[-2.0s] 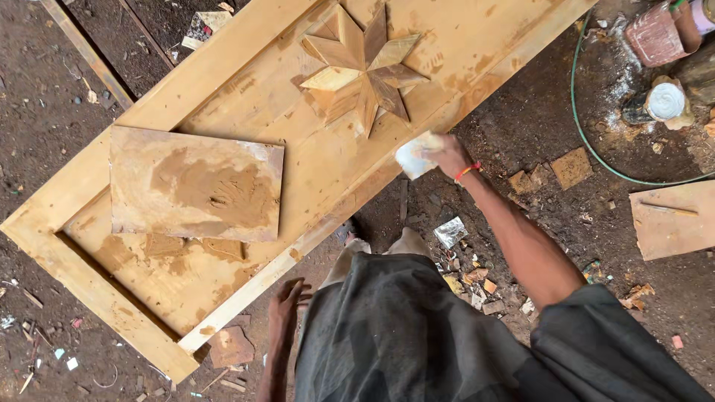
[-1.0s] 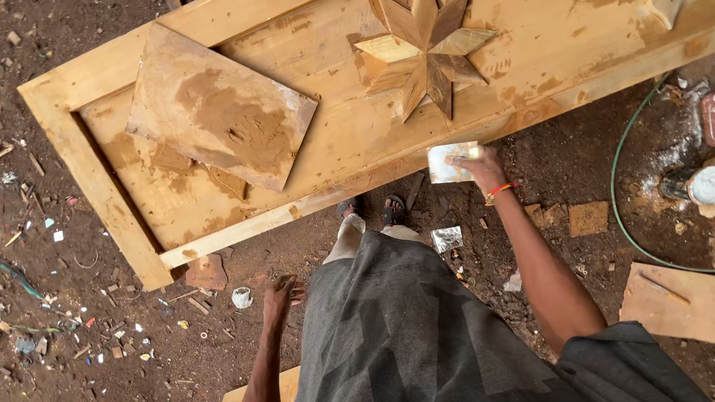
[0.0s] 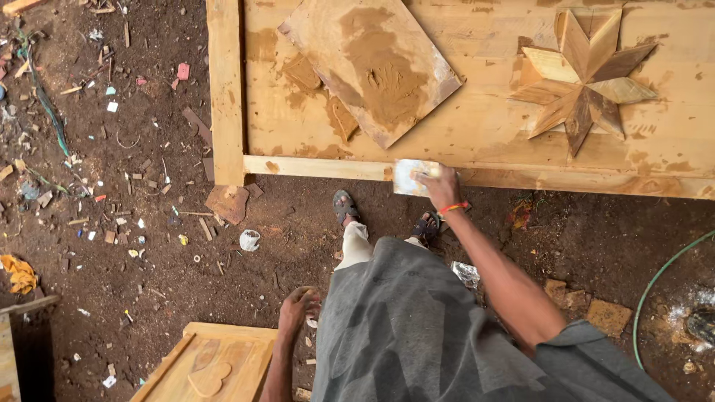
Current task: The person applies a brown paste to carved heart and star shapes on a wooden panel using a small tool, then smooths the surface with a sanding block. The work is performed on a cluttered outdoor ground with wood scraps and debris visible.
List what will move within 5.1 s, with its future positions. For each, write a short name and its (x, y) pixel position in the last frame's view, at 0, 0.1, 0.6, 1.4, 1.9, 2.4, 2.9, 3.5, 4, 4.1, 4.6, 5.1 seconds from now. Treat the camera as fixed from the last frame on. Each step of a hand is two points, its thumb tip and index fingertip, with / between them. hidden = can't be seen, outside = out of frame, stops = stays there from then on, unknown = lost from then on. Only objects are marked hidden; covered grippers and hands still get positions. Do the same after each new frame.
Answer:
flat metal putty scraper: (413, 178) (436, 189) (470, 193) (400, 214) (396, 223) (369, 222) (372, 224) (388, 246) (350, 249) (340, 262) (327, 246) (316, 257)
left hand: (306, 295)/(310, 291) (304, 297)/(309, 293) (292, 302)/(297, 297) (292, 342)/(299, 336) (302, 348)/(308, 343) (313, 346)/(319, 341) (312, 339)/(318, 335) (312, 342)/(318, 339) (299, 352)/(303, 348) (296, 353)/(301, 349) (282, 343)/(287, 340) (243, 245)/(244, 240)
right hand: (416, 178)/(427, 168) (429, 180)/(440, 167) (473, 193)/(489, 193) (404, 214)/(415, 199) (384, 219)/(392, 210) (375, 225)/(384, 213) (375, 221)/(384, 206) (391, 254)/(395, 244) (356, 260)/(356, 250) (352, 264)/(347, 255) (327, 251)/(329, 248) (320, 258)/(315, 251)

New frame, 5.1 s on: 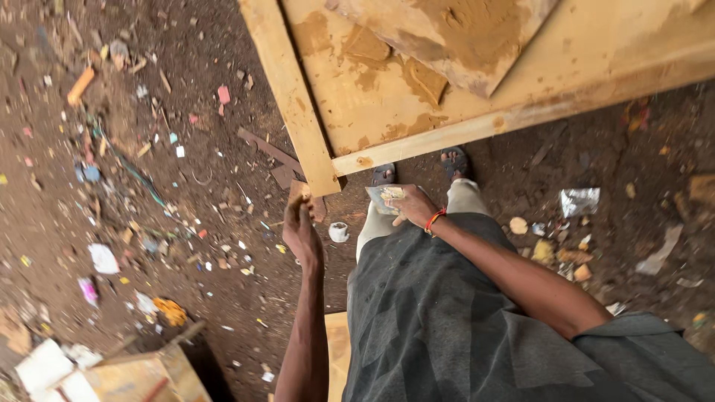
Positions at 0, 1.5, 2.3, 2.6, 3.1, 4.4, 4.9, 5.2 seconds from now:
flat metal putty scraper: (382, 199) (342, 208) (341, 215) (337, 211) (341, 215) (362, 241) (332, 241) (333, 239)
left hand: (299, 206)/(300, 197) (281, 107)/(253, 106) (279, 109)/(253, 105) (268, 110)/(237, 104) (275, 110)/(249, 106) (313, 142)/(275, 135) (266, 146)/(230, 147) (265, 145)/(222, 144)
right hand: (387, 199)/(381, 190) (346, 233)/(336, 222) (352, 226)/(346, 217) (351, 233)/(345, 224) (352, 224)/(350, 212) (371, 249)/(373, 241) (347, 268)/(340, 249) (345, 275)/(339, 248)

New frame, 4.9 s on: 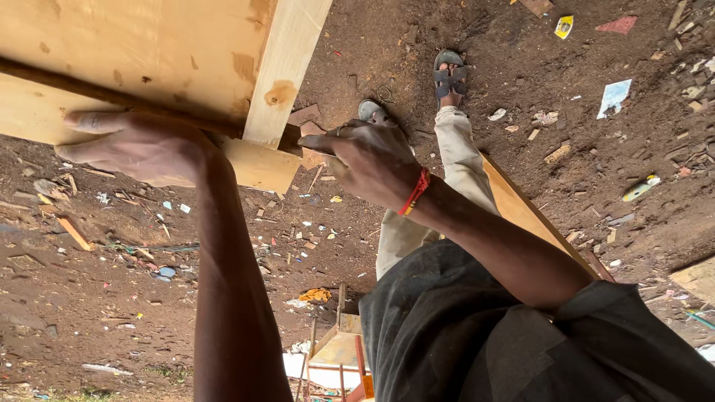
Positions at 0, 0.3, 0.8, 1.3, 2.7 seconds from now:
left hand: (63, 125)/(59, 146) (60, 125)/(44, 157) (78, 124)/(67, 151) (81, 121)/(71, 151) (31, 133)/(14, 155)
right hand: (339, 155)/(311, 142) (341, 169)/(305, 150) (332, 163)/(304, 143) (347, 158)/(314, 143) (325, 122)/(298, 144)

